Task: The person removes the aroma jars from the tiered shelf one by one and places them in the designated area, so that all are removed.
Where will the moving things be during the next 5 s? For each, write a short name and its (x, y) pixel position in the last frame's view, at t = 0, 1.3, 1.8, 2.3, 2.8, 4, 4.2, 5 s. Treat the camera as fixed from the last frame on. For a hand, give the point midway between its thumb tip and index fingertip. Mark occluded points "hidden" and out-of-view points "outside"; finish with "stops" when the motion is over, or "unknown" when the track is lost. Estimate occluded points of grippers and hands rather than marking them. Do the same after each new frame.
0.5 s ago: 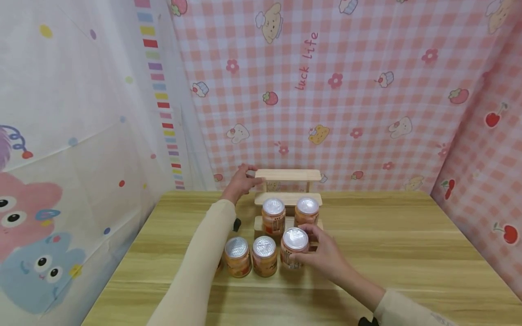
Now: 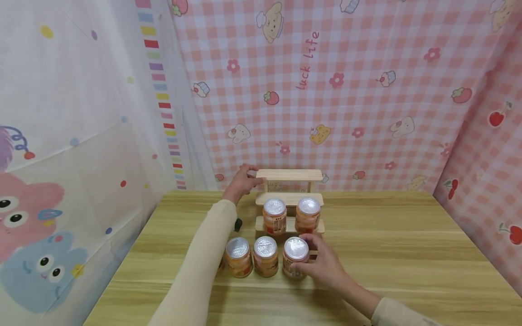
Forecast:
orange aroma jar with silver lid: (308, 216) (308, 216) (308, 216) (308, 217) (307, 216) (316, 228) (317, 230) (323, 242)
right hand: (292, 248) (304, 231) (318, 206) (311, 204) (304, 206) (311, 218) (311, 220) (318, 231)

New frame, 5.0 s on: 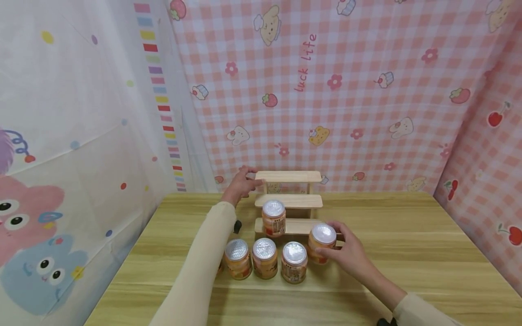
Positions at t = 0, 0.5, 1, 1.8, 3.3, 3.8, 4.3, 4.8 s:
orange aroma jar with silver lid: (321, 244) (326, 253) (328, 259) stops
orange aroma jar with silver lid: (274, 219) (274, 219) (274, 219) (274, 219) (273, 218) (274, 219) (275, 223) (289, 215)
right hand: (317, 232) (322, 241) (323, 247) (322, 229) (270, 206) (270, 208) (271, 212) (284, 206)

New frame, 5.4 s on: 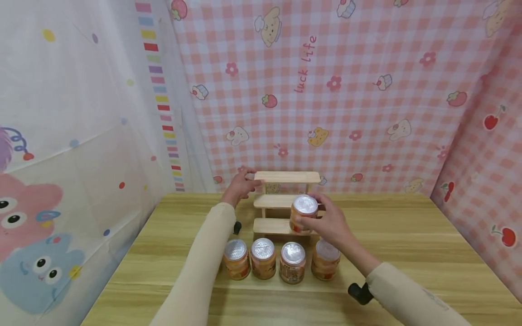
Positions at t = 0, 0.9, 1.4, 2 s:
orange aroma jar with silver lid: (303, 215) (327, 217) (339, 221) (349, 231)
right hand: (298, 205) (322, 206) (333, 210) (343, 221)

